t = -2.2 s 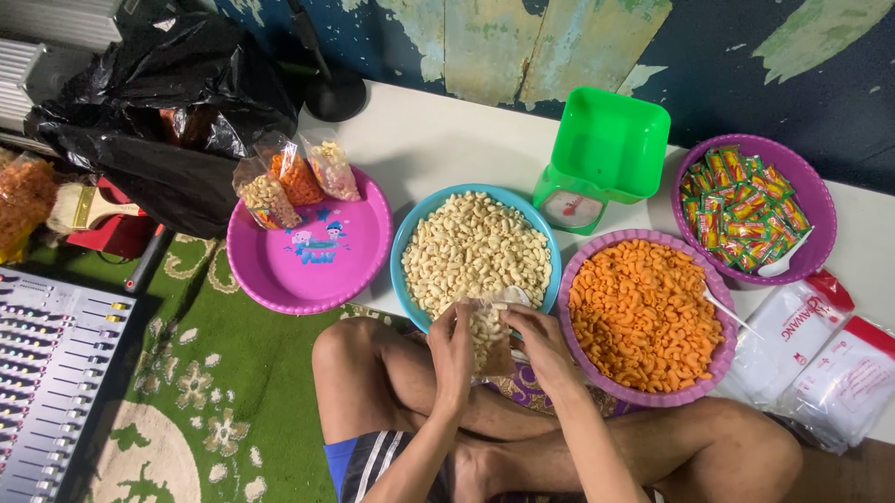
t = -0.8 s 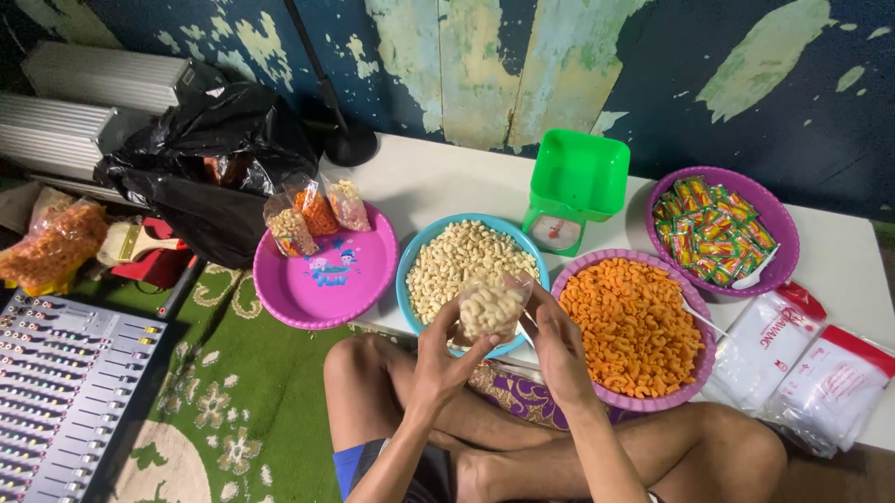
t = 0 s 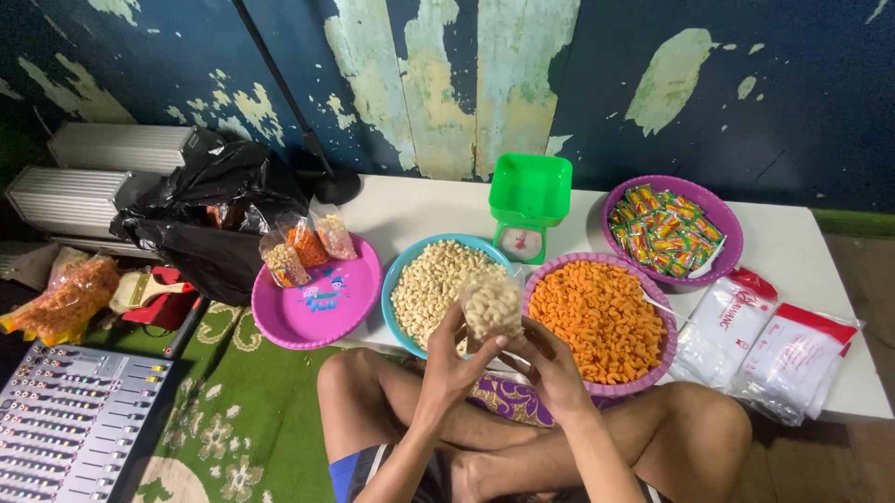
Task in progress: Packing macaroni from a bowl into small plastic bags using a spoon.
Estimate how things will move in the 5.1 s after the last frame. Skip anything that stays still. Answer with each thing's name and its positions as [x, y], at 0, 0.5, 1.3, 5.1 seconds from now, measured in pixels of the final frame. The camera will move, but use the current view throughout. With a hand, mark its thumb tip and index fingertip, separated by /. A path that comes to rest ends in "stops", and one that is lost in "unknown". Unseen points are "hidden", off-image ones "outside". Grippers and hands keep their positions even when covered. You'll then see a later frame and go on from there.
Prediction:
small clear bag of pale macaroni: [492, 306] [504, 292] [519, 139] [510, 168]
left hand: [505, 337]/[483, 294] [514, 317]/[494, 286] [496, 140]/[504, 128] unknown
right hand: [512, 342]/[506, 320] [509, 352]/[536, 289] [507, 169]/[524, 139] unknown

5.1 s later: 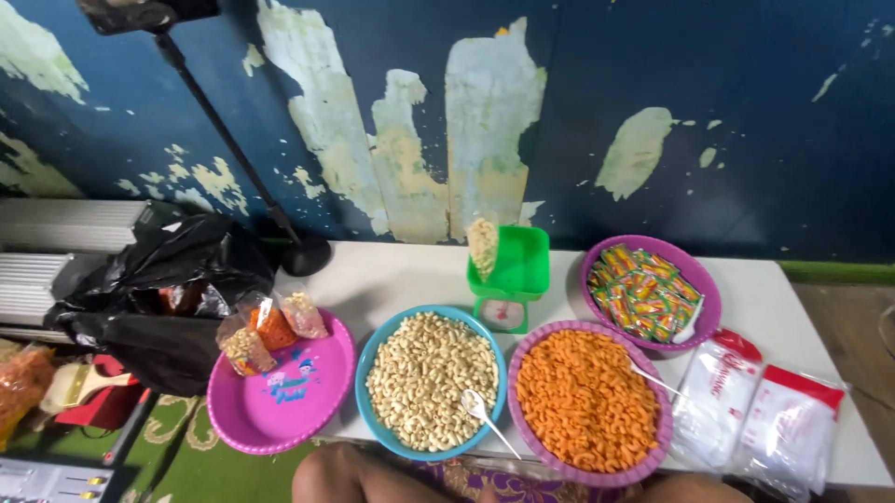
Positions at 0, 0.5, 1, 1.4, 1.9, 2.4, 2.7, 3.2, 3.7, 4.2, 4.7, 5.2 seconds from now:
small clear bag of pale macaroni: [482, 246] [482, 246] [482, 246] [482, 246] [487, 236] [496, 233] [494, 269] [503, 445] outside outside outside outside

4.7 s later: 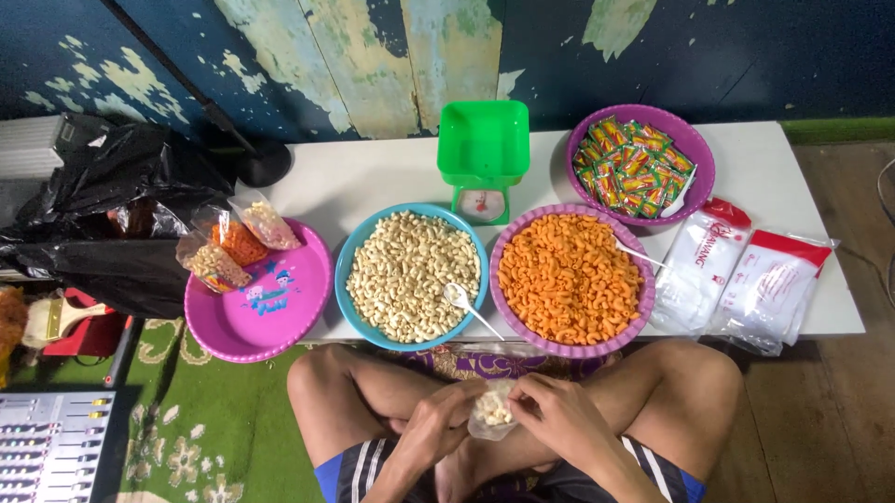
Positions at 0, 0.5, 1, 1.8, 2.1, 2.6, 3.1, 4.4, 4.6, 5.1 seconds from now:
small clear bag of pale macaroni: [492, 412] [497, 393] [492, 403] [495, 398] [497, 397] [491, 401] [490, 401] [486, 398] [481, 401] [482, 408]
left hand: [469, 424]/[485, 387] [500, 415]/[477, 397] [473, 403]/[463, 409] [472, 402]/[462, 410] [475, 395]/[465, 410] [470, 398]/[456, 412] [464, 400]/[454, 413] [479, 413]/[480, 377] [472, 415]/[471, 374] [474, 423]/[475, 381]
right hand: [510, 405]/[515, 402] [507, 395]/[509, 397] [523, 401]/[527, 399] [522, 400]/[527, 402] [525, 393]/[529, 394] [519, 398]/[520, 397] [511, 405]/[514, 391] [510, 397]/[511, 382] [510, 423]/[496, 397] [503, 418]/[495, 406]

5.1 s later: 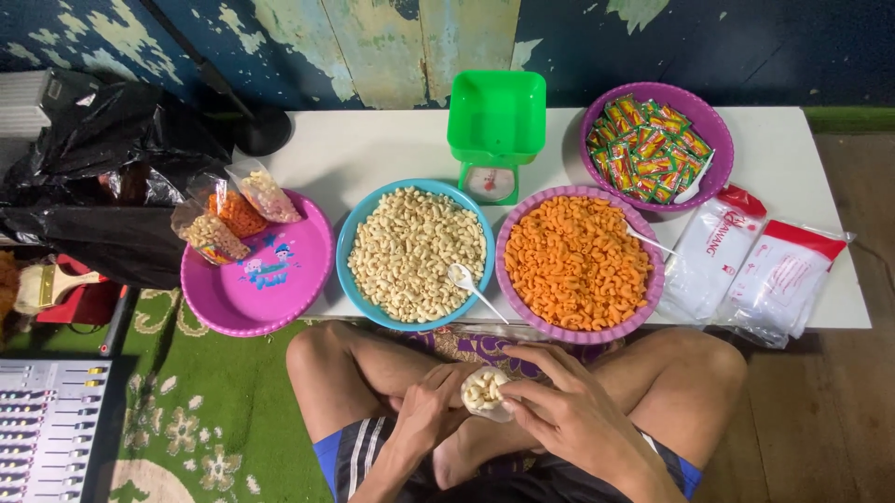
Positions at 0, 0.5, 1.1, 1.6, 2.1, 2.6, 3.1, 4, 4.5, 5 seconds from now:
small clear bag of pale macaroni: [487, 391] [483, 388] [485, 370] [548, 291] [590, 198] [592, 179] [589, 186] [578, 191] [574, 197] [572, 202]
left hand: [476, 404]/[479, 363] [460, 400]/[462, 367] [481, 389]/[472, 347] [576, 338]/[544, 271] [598, 220]/[578, 191] [596, 201]/[579, 167] [593, 207]/[575, 176] [577, 213]/[569, 177] [577, 219]/[562, 183] [571, 223]/[559, 186]
right hand: [510, 404]/[502, 391] [476, 426]/[481, 390] [512, 402]/[515, 379] [661, 295]/[657, 286] [689, 174]/[684, 175] [661, 166]/[676, 162] [665, 149]/[671, 158] [661, 159]/[656, 164] [641, 165]/[659, 163] [640, 166]/[653, 161]

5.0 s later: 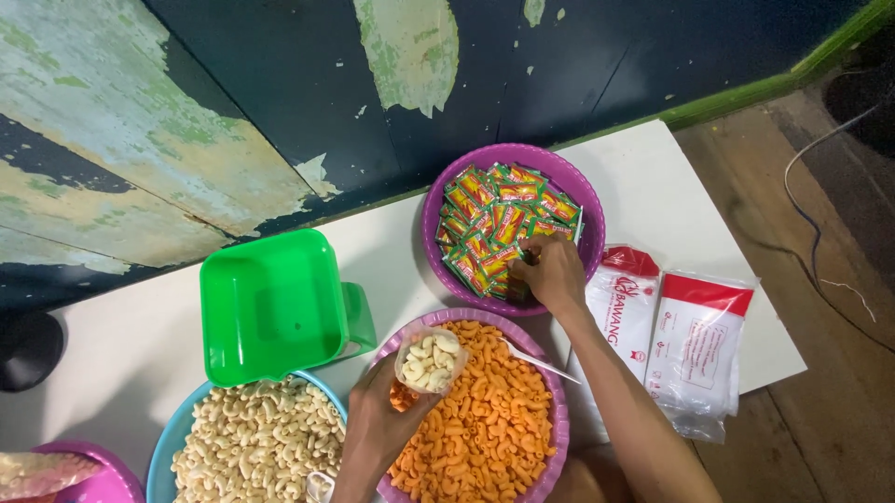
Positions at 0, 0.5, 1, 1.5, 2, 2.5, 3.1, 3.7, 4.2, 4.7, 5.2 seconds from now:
small clear bag of pale macaroni: [431, 362] [426, 362] [425, 366] [431, 375] outside outside outside outside outside outside outside
green and orange seasoning sachet: hidden hidden hidden hidden [534, 401] outside outside outside outside outside outside
left hand: [436, 394]/[409, 344] [432, 396]/[407, 349] [432, 399]/[401, 345] [446, 416]/[413, 366] outside/[432, 495] outside outside outside outside outside outside
right hand: [508, 262]/[523, 247] [514, 255]/[516, 257] [489, 286]/[511, 250] [510, 268]/[510, 267] [583, 412]/[580, 397] outside outside outside outside outside outside

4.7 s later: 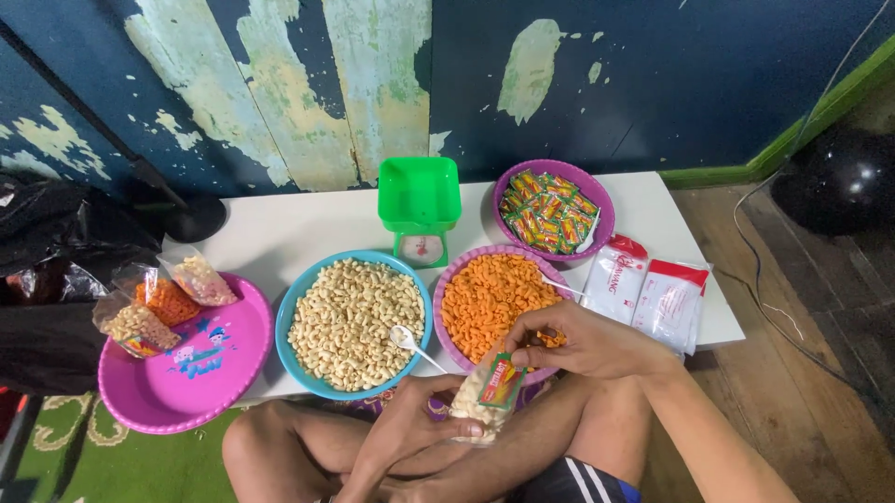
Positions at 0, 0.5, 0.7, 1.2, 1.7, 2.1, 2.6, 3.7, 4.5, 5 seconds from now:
small clear bag of pale macaroni: [485, 397] [479, 397] [477, 396] [446, 398] [429, 423] [425, 423] [426, 423] [428, 431] [388, 427] [340, 405]
green and orange seasoning sachet: [501, 381] [494, 382] [489, 386] [459, 395] [435, 435] hidden hidden hidden hidden [345, 421]
left hand: [485, 434]/[482, 391] [477, 427]/[475, 388] [475, 426]/[474, 390] [448, 424]/[441, 384] [427, 449]/[420, 418] [410, 434]/[422, 416] [415, 430]/[413, 428] [421, 440]/[426, 433] [380, 431]/[385, 430] [305, 414]/[294, 375]
right hand: [513, 361]/[509, 363] [504, 361]/[499, 359] [499, 369]/[492, 361] [471, 383]/[467, 378] [440, 426]/[439, 425] [437, 432]/[442, 436] [433, 439]/[436, 435] [443, 449]/[454, 453] [428, 454]/[418, 369] [345, 446]/[344, 400]

